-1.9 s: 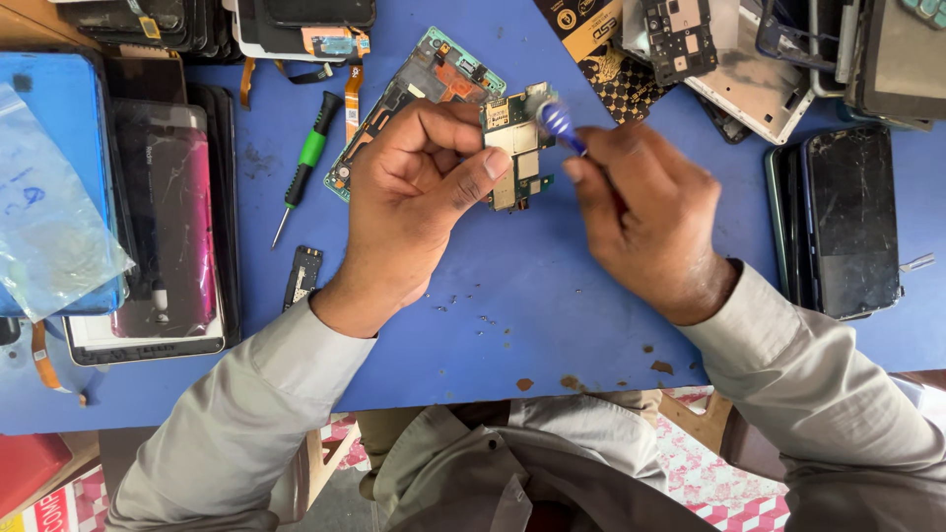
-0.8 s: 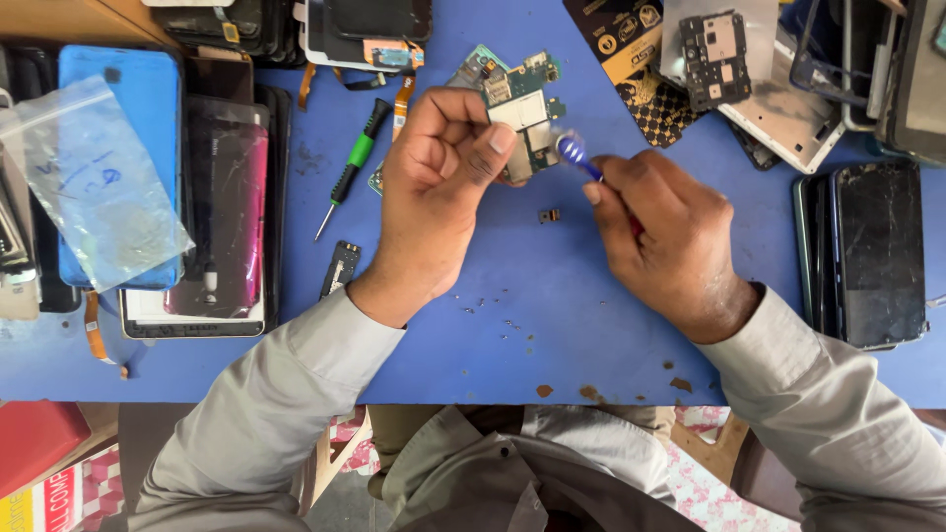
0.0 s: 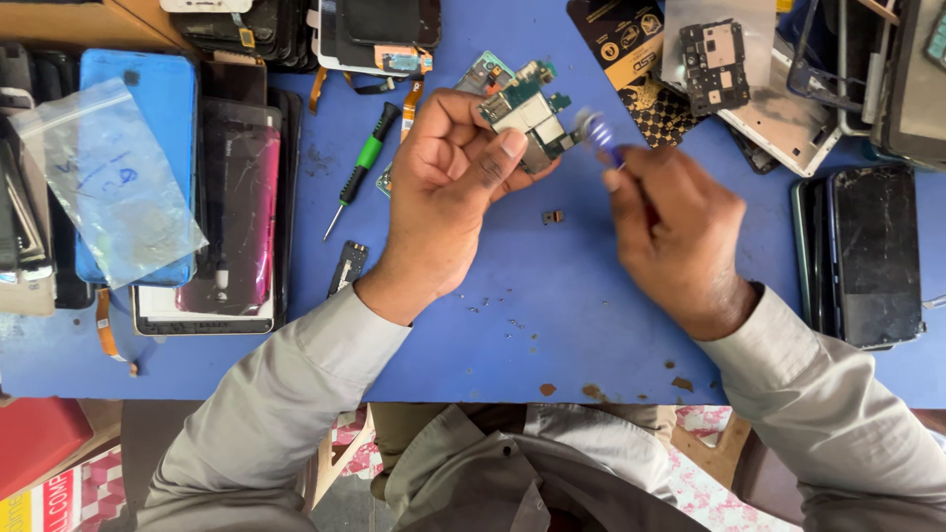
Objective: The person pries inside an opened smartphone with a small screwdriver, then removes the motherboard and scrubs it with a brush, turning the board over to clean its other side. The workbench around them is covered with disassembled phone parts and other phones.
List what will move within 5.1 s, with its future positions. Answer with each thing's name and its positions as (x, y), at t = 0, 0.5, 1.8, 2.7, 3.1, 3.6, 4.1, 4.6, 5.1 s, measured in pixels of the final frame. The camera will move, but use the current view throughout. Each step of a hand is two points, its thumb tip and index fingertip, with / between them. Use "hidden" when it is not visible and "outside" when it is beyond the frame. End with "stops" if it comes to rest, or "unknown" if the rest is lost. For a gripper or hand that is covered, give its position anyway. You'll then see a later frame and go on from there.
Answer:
green phone motherboard with metal shields: (531, 118) (515, 108) (535, 125) (551, 142) (551, 145) (566, 161) (554, 154) (557, 154) (529, 131)
blue and red toothbrush: (612, 152) (597, 163) (590, 179) (616, 158) (610, 165) (624, 152) (630, 156) (610, 162) (577, 183)
left hand: (514, 140)/(500, 129) (500, 131)/(487, 118) (511, 140)/(504, 134) (534, 154)/(513, 146) (532, 153)/(514, 142) (552, 175)/(531, 169) (539, 158)/(520, 153) (544, 158)/(521, 155) (507, 132)/(494, 138)
right hand: (612, 170)/(619, 158) (599, 178)/(606, 168) (595, 184)/(605, 181) (612, 172)/(626, 170) (609, 175)/(619, 169) (619, 163)/(633, 161) (632, 167)/(635, 168) (612, 172)/(624, 168) (585, 194)/(595, 186)

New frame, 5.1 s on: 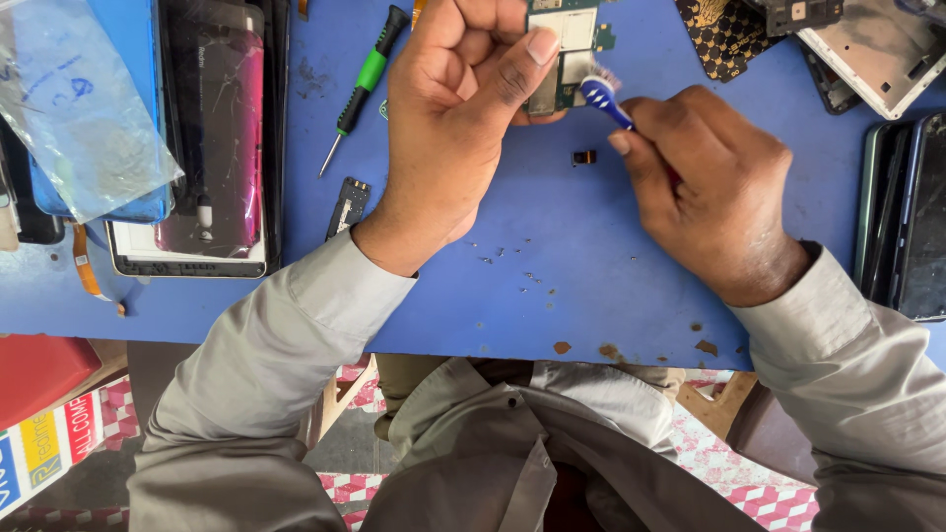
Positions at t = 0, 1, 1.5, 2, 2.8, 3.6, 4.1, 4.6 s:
green phone motherboard with metal shields: (568, 41) (557, 27) (550, 33) (563, 30) (576, 33) (593, 68) (606, 87) (598, 83)
blue and red toothbrush: (616, 114) (621, 111) (616, 116) (616, 114) (641, 100) (668, 81) (643, 96) (647, 89)
left hand: (540, 42)/(523, 51) (532, 42)/(519, 38) (529, 51)/(523, 41) (531, 45)/(531, 42) (559, 62)/(536, 57) (576, 87)/(546, 79) (583, 100)/(561, 88) (586, 104)/(562, 92)
right hand: (624, 127)/(638, 117) (618, 133)/(637, 112) (615, 141)/(637, 114) (621, 136)/(638, 113) (642, 106)/(654, 100) (671, 103)/(679, 104) (646, 111)/(660, 102) (654, 103)/(666, 83)

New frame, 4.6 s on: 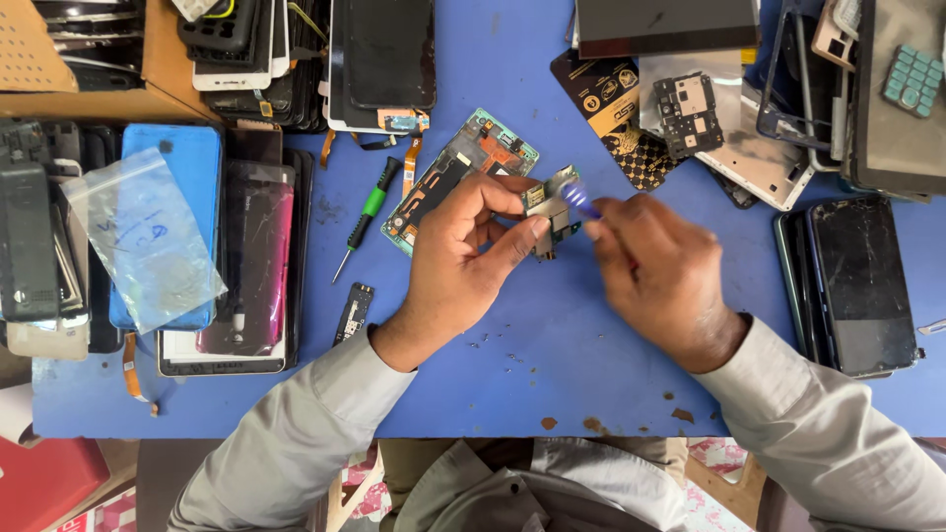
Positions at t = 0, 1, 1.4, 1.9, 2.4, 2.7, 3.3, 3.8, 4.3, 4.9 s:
green phone motherboard with metal shields: (550, 208) (547, 203) (545, 195) (549, 197) (547, 205) (538, 204) stops
blue and red toothbrush: (590, 210) (583, 216) (601, 204) (603, 203) (603, 216) (610, 214) (610, 212) (598, 230) (613, 210) (607, 212)
left hand: (542, 225)/(523, 216) (535, 220)/(516, 211) (531, 215)/(513, 214) (537, 222)/(519, 221) (537, 220)/(512, 226) (522, 212)/(509, 224) (519, 205)/(508, 219) (520, 204)/(503, 222) (518, 203)/(506, 220) (515, 208)/(500, 214)
right hand: (597, 220)/(603, 205) (590, 224)/(599, 215) (600, 215)/(603, 213) (604, 215)/(606, 209) (603, 221)/(607, 218) (607, 218)/(610, 215) (606, 220)/(603, 215) (596, 230)/(603, 234) (612, 215)/(610, 215) (608, 219)/(608, 215)

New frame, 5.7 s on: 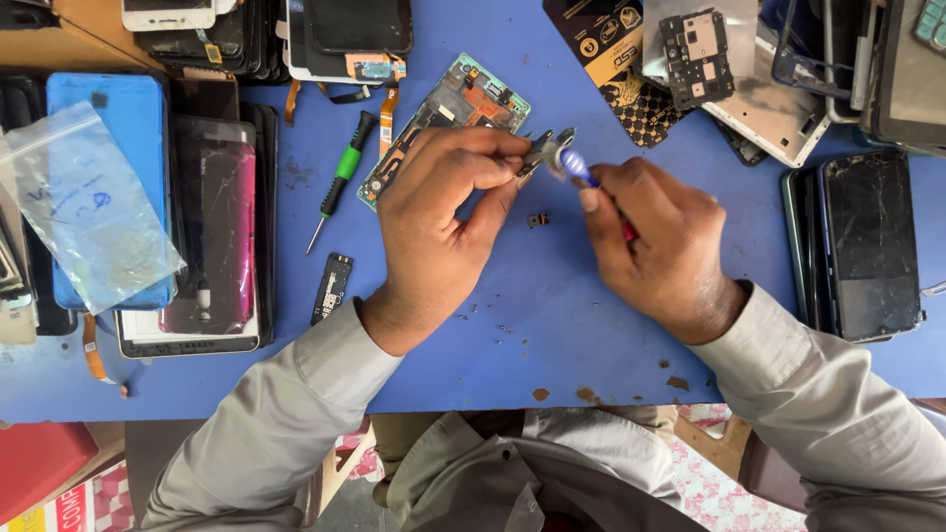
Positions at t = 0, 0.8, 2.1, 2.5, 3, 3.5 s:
green phone motherboard with metal shields: (538, 154) (543, 160) (530, 157) (533, 161) (513, 139) (526, 152)
blue and red toothbrush: (587, 177) (577, 184) (601, 157) (564, 192) (579, 174) (581, 175)
left hand: (523, 170)/(500, 172) (538, 185)/(520, 175) (515, 168)/(498, 161) (516, 167)/(502, 154) (492, 151)/(473, 144) (508, 161)/(489, 153)
right hand: (588, 187)/(592, 179) (582, 190)/(589, 183) (597, 166)/(606, 167) (567, 201)/(580, 197) (579, 184)/(592, 181) (581, 183)/(591, 177)

